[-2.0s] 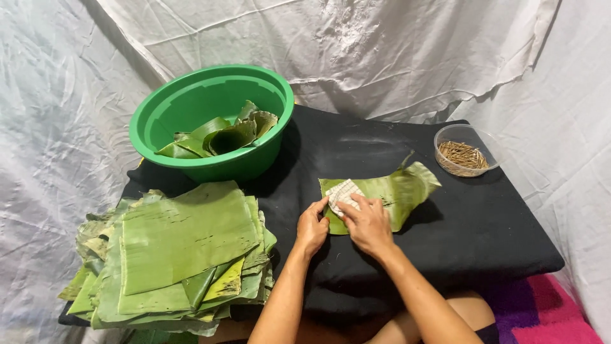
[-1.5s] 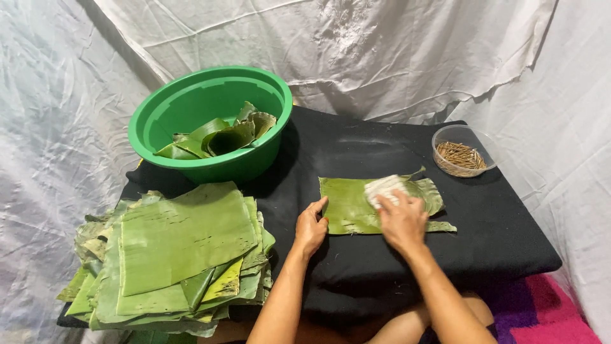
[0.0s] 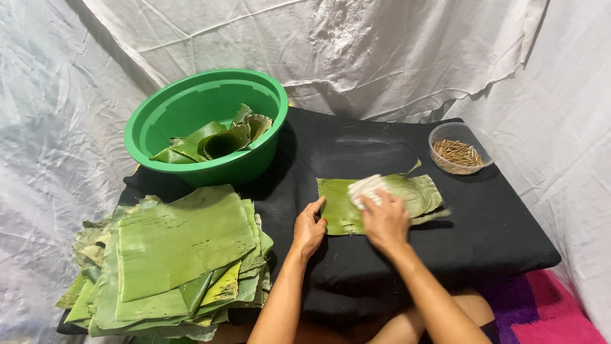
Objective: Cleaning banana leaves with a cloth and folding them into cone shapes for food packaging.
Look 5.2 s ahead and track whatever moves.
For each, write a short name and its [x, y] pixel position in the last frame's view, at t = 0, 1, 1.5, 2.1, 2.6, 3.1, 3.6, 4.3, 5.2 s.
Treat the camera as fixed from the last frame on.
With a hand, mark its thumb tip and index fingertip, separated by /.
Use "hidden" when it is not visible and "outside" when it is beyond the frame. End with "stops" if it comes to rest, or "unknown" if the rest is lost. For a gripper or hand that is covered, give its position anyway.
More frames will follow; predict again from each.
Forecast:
white checked cloth: [368, 191] [338, 195] [386, 189] [382, 205] [380, 194] [342, 195] [395, 200] [365, 198] [331, 204]
left hand: [325, 222]/[325, 198] [324, 222]/[322, 198] [325, 222]/[323, 197] [324, 222]/[324, 197] [410, 226]/[398, 194] [350, 209]/[354, 202] [401, 219]/[407, 212] [371, 217]/[376, 207] [305, 206]/[303, 192]
right hand: [365, 210]/[361, 199] [335, 216]/[329, 204] [381, 209]/[379, 195] [429, 208]/[428, 192] [433, 208]/[425, 192] [435, 209]/[423, 193] [433, 209]/[423, 195] stops

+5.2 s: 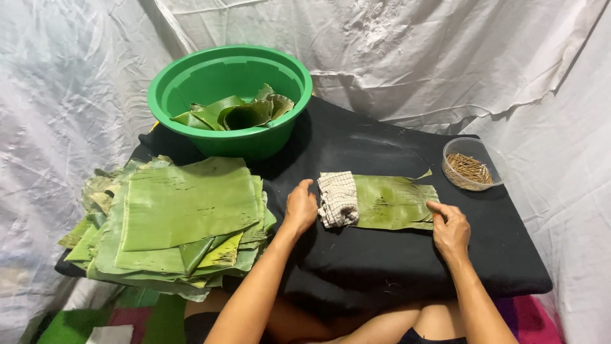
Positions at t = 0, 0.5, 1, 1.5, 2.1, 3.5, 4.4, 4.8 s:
torn banana leaf piece: [380, 202] [382, 196] [383, 195] [378, 202] [375, 204] [366, 214] [373, 208] [366, 211]
white checked cloth: [337, 199] [338, 193] [367, 191] [448, 206] [455, 233] [401, 200] [340, 214] [463, 210]
left hand: [311, 196]/[311, 182] [315, 198]/[317, 181] [324, 207]/[322, 187] [319, 206]/[328, 193] [318, 190]/[323, 189] [322, 215]/[323, 197] [317, 210]/[322, 198] [312, 209]/[306, 182]
right hand: [435, 216]/[426, 203] [339, 213]/[347, 190] [374, 211]/[377, 198] [429, 232]/[439, 207] [422, 179]/[418, 177] [409, 228]/[399, 213] [357, 239]/[338, 228] [471, 238]/[460, 220]

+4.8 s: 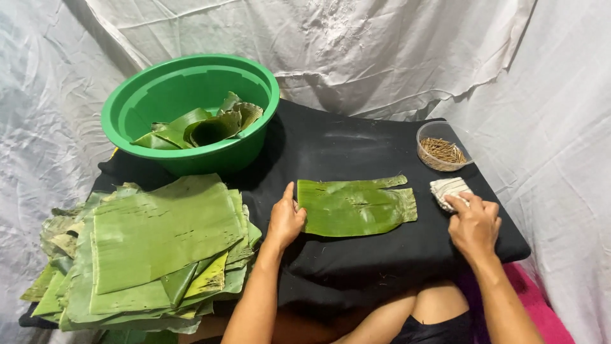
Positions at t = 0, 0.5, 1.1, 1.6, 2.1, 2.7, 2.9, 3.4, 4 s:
torn banana leaf piece: [355, 206] [360, 200] [371, 210] [362, 215] [354, 236] [354, 242] [356, 242] [351, 236] [350, 231]
white checked cloth: [450, 193] [472, 211] stops
left hand: [301, 213]/[290, 186] [305, 211]/[300, 182] [315, 222]/[323, 220] [315, 211]/[323, 201] [333, 221]/[337, 211] [325, 218]/[338, 209] [328, 213]/[336, 202] [334, 218]/[336, 206] [326, 209]/[328, 200]
right hand: [458, 217]/[446, 201] [415, 208]/[418, 184] [417, 198]/[425, 177] [411, 194]/[407, 166] [394, 179]/[389, 165] [378, 210]/[374, 202] [380, 208]/[373, 200] [380, 188]/[368, 184] [372, 205]/[372, 198]

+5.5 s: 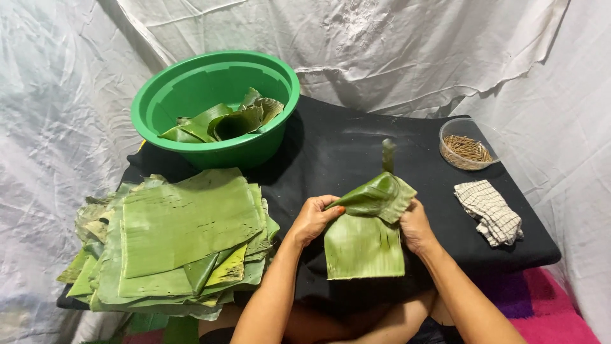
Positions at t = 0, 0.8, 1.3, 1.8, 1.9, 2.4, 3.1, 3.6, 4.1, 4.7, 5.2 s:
torn banana leaf piece: [368, 226] [369, 223] [372, 221] [371, 223] [370, 224] [367, 219] [367, 230] [365, 219] [372, 214] [374, 212] [381, 210]
left hand: [343, 210]/[345, 204] [343, 209]/[347, 191] [340, 210]/[347, 198] [334, 208]/[347, 197] [339, 205]/[345, 199] [336, 206]/[338, 193] [343, 210]/[347, 196] [341, 211]/[343, 197] [343, 214]/[344, 201] [355, 224]/[357, 206] [373, 227]/[377, 206]
right hand: [396, 194]/[395, 187] [388, 208]/[393, 192] [373, 213]/[381, 196] [382, 210]/[394, 191] [391, 210]/[399, 194] [421, 185]/[397, 179] [388, 216]/[383, 203] [395, 212]/[385, 197] [406, 199]/[382, 184] [398, 207]/[391, 201] [396, 194]/[397, 180]

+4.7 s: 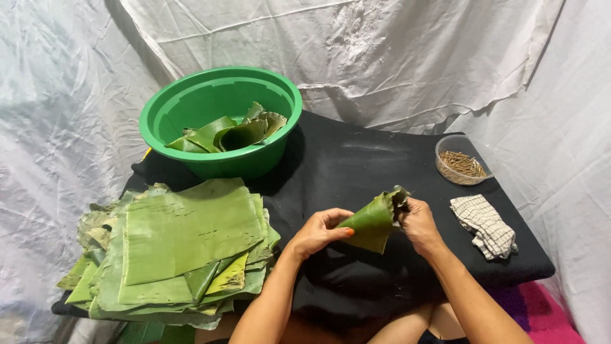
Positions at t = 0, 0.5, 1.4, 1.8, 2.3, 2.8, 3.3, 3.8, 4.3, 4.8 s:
torn banana leaf piece: [372, 222] [379, 220] [397, 219] [384, 198] [394, 206] [389, 213] [378, 209] [378, 207] [379, 206] [392, 198]
left hand: [353, 233]/[356, 216] [371, 237]/[375, 216] [382, 225]/[389, 217] [380, 219]/[365, 192] [379, 218]/[381, 199] [383, 225]/[367, 197] [371, 206]/[365, 214] [379, 218]/[377, 211] [386, 220]/[380, 213] [390, 206]/[387, 188]
right hand: [395, 218]/[388, 211] [393, 205]/[394, 191] [409, 198]/[407, 188] [403, 197]/[402, 183] [406, 200]/[404, 200] [390, 230]/[390, 195] [380, 242]/[386, 200] [400, 234]/[390, 212] [396, 233]/[394, 218] [408, 217]/[409, 198]

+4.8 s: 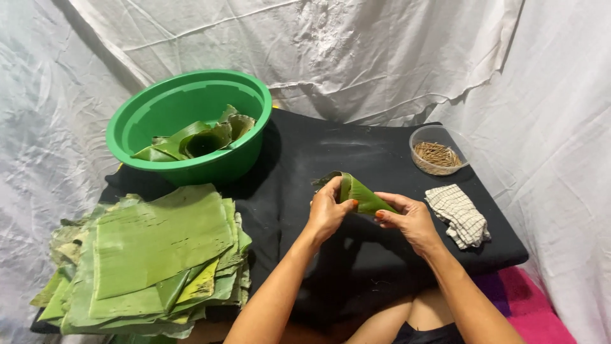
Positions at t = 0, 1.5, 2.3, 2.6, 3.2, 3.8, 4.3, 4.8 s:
torn banana leaf piece: [360, 195] [394, 159] [392, 157] [387, 158] [369, 165] [369, 171] [364, 174] [356, 171]
small wooden pin: hidden hidden hidden hidden [379, 171] [378, 174] [373, 178] [366, 181]
left hand: [358, 203]/[355, 185] [395, 164]/[400, 155] [394, 163]/[399, 151] [392, 166]/[402, 152] [371, 171]/[373, 154] [372, 178]/[370, 160] [362, 181]/[362, 162] [364, 182]/[368, 164]
right hand: [377, 213]/[378, 194] [427, 165]/[428, 167] [408, 167]/[405, 164] [401, 168]/[401, 164] [386, 175]/[387, 171] [383, 172]/[383, 166] [380, 182]/[378, 177] [370, 184]/[369, 181]

